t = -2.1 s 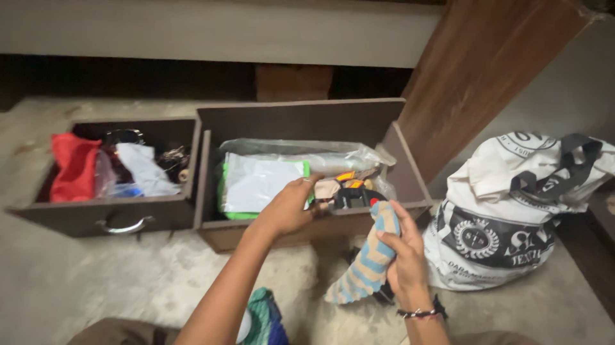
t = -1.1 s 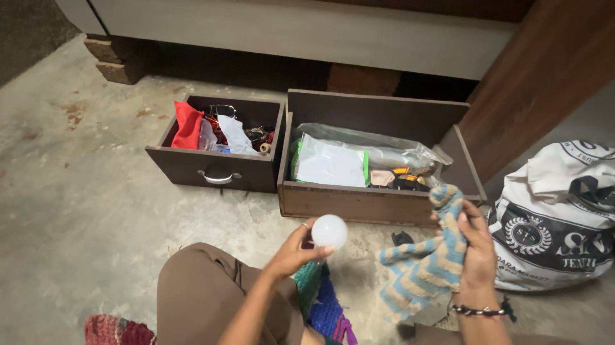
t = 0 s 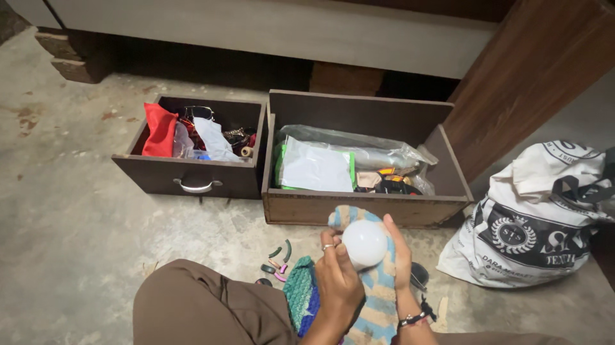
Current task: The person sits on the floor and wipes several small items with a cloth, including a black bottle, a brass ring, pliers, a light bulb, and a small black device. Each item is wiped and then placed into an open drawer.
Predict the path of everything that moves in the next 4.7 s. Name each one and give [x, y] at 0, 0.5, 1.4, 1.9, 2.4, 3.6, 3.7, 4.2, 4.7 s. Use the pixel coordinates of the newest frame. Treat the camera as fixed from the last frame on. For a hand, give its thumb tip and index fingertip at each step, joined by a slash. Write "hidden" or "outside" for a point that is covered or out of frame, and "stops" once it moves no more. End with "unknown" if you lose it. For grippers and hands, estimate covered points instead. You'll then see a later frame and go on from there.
blue and beige striped cloth: [378, 283] [373, 293] [362, 294] [396, 252] [371, 297] [396, 269] [408, 258] [437, 248] [431, 245]
white light bulb: [364, 243] [382, 231] [344, 241] [339, 233] [355, 247] [376, 240] [370, 230] [362, 170] [366, 166]
left hand: [341, 242]/[343, 234] [358, 229]/[338, 212] [351, 236]/[343, 221] [320, 219]/[325, 216] [351, 246]/[342, 223] [345, 226]/[366, 239] [339, 220]/[357, 228] [359, 162]/[347, 160] [371, 177]/[357, 154]
right hand: [390, 219]/[359, 225] [407, 239]/[385, 227] [362, 218]/[364, 237] [444, 213]/[409, 211] [377, 230]/[373, 246] [440, 219]/[414, 222] [457, 220]/[428, 218] [492, 225]/[465, 218] [482, 223]/[459, 216]

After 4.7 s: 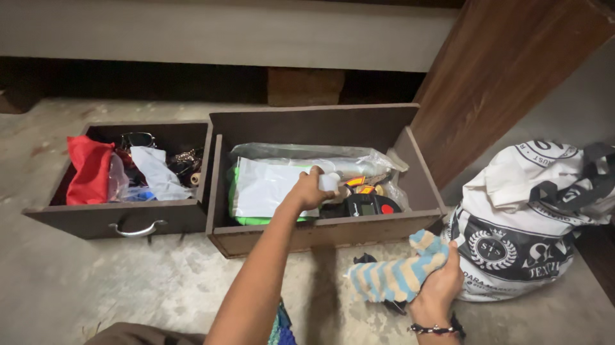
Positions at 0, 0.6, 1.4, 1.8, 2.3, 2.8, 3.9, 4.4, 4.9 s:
blue and beige striped cloth: [402, 272] [403, 263] [404, 261] [401, 258] [401, 258] [398, 259] [442, 276] outside outside
white light bulb: [329, 184] [338, 195] [337, 189] [340, 190] [342, 197] [343, 197] [335, 207] stops
left hand: [336, 195]/[320, 169] [342, 217]/[330, 176] [330, 202]/[329, 172] [333, 209]/[336, 177] [341, 219]/[336, 194] [345, 220]/[337, 192] [334, 215]/[328, 187] [221, 301]/[219, 286] [228, 326]/[220, 296]
right hand: [454, 245]/[429, 237] [452, 242]/[427, 235] [452, 240]/[428, 235] [449, 238]/[425, 232] [447, 239]/[426, 233] [442, 238]/[421, 233] [496, 237]/[478, 231] [380, 253]/[360, 259] [337, 277]/[333, 276]

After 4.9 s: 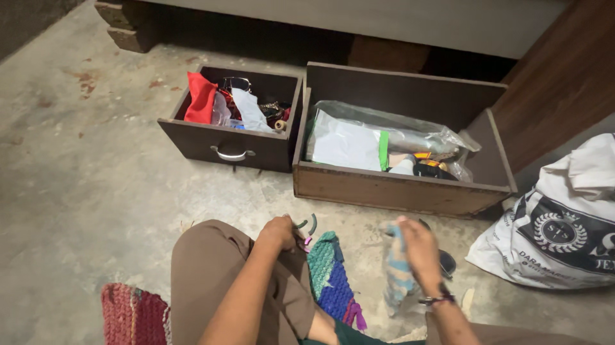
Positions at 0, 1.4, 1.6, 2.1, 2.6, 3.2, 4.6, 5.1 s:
blue and beige striped cloth: [399, 268] [340, 258] stops
bunch of small hair clips: [306, 233] [277, 209] [272, 212] [273, 213] [278, 213] [280, 205] [271, 203] [273, 201]
left hand: [290, 247]/[286, 224] [271, 197]/[282, 197] [267, 199]/[277, 200] [267, 197]/[277, 199] [273, 197]/[280, 201] [270, 190]/[289, 191] [265, 187]/[273, 194] [267, 187]/[273, 193]
right hand: [401, 220]/[395, 222] [301, 213]/[298, 208] [301, 231]/[298, 229] [314, 224]/[315, 218] [292, 202]/[291, 191] [300, 247]/[302, 236] [298, 241]/[296, 236] [292, 252]/[292, 247]

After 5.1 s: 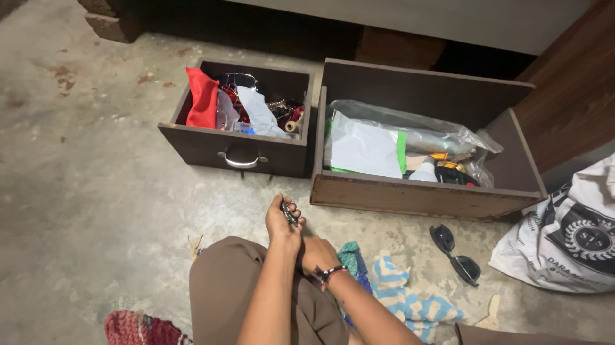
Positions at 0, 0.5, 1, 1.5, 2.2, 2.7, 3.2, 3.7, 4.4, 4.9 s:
blue and beige striped cloth: [406, 297] [406, 297] [406, 297] [406, 297] [406, 297] [406, 297] [406, 297] [406, 297] [406, 297] [492, 320]
bunch of small hair clips: [289, 213] [301, 210] [354, 226] [392, 219] [477, 162] hidden hidden hidden hidden hidden
left hand: [279, 195]/[286, 202] [291, 191]/[302, 198] [334, 206]/[346, 204] [376, 175]/[369, 162] [433, 163]/[406, 161] [433, 164]/[408, 169] [433, 165]/[408, 172] [429, 163]/[407, 167] [438, 156]/[425, 126] [365, 248]/[365, 230]
right hand: [308, 262]/[306, 257] [376, 228]/[378, 226] [373, 206]/[349, 201] [405, 204]/[387, 198] [473, 148]/[468, 151] [472, 173]/[468, 173] [467, 168]/[462, 164] [482, 169]/[479, 170] [496, 201]/[505, 186] [391, 275]/[401, 244]

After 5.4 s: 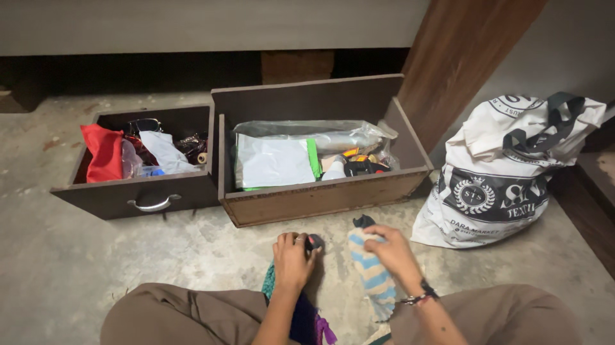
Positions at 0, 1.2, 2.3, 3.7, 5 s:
blue and beige striped cloth: [372, 270] [344, 274] [342, 280] [331, 246] [337, 272]
small round black device with red mark: [313, 243] [331, 246] [305, 251] [306, 241] [310, 241]
left hand: [318, 249]/[306, 234] [334, 261]/[328, 232] [319, 255]/[311, 231] [292, 240]/[313, 227] [318, 255]/[307, 226]
right hand: [365, 243]/[364, 230] [346, 247]/[342, 231] [326, 248]/[326, 234] [320, 240]/[322, 226] [320, 230]/[319, 225]

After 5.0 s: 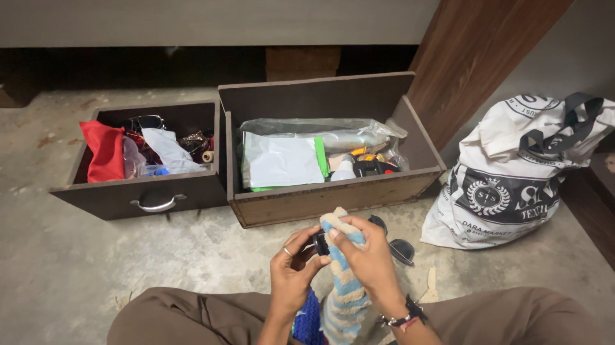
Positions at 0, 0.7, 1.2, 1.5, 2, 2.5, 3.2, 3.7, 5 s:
blue and beige striped cloth: [344, 273] [331, 293] [341, 269] [323, 251] [315, 252] [329, 259] [315, 261] [331, 264] [336, 278]
small round black device with red mark: [320, 243] [304, 232] [316, 241] [301, 254] [292, 254] [295, 252] [287, 248] [302, 238] [305, 240]
left hand: [329, 258]/[317, 228] [302, 241]/[299, 220] [298, 239]/[320, 229] [290, 233]/[313, 249] [273, 244]/[300, 248] [273, 235]/[304, 242] [259, 237]/[293, 240] [283, 235]/[302, 218] [304, 246]/[295, 230]
right hand: [331, 233]/[330, 227] [315, 261]/[318, 249] [334, 246]/[334, 231] [330, 265]/[312, 244] [311, 264]/[309, 244] [323, 254]/[325, 234] [311, 273]/[309, 256] [323, 248]/[325, 232] [325, 248]/[321, 238]

